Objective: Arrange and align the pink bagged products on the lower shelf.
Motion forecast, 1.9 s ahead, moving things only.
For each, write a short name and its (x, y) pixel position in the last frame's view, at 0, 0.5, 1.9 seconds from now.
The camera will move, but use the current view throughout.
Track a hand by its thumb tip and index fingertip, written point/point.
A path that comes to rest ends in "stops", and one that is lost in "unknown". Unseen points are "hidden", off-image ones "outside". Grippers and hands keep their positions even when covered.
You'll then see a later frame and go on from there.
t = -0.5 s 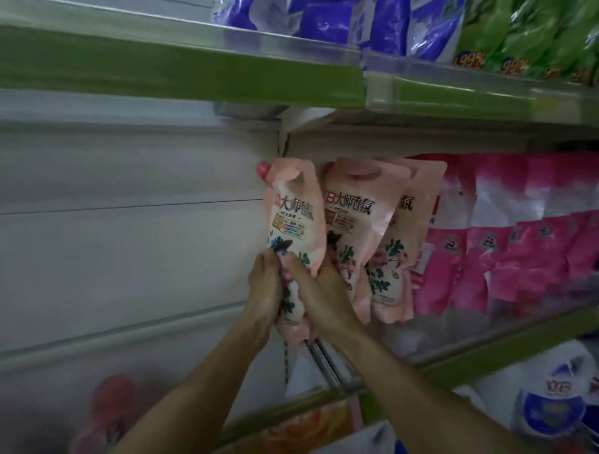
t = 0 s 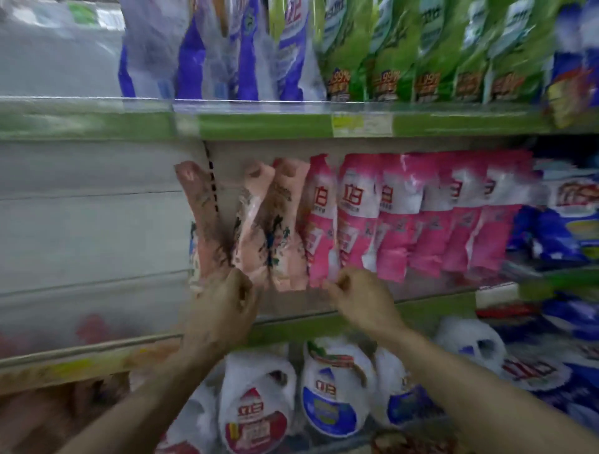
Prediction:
pink and white detergent pouch: (320, 222) (324, 217) (335, 220)
left hand: (258, 283)/(247, 295) (342, 267)/(319, 275) (410, 253)/(400, 260)
right hand: (324, 280)/(337, 296) (352, 266)/(369, 265) (448, 250)/(468, 264)

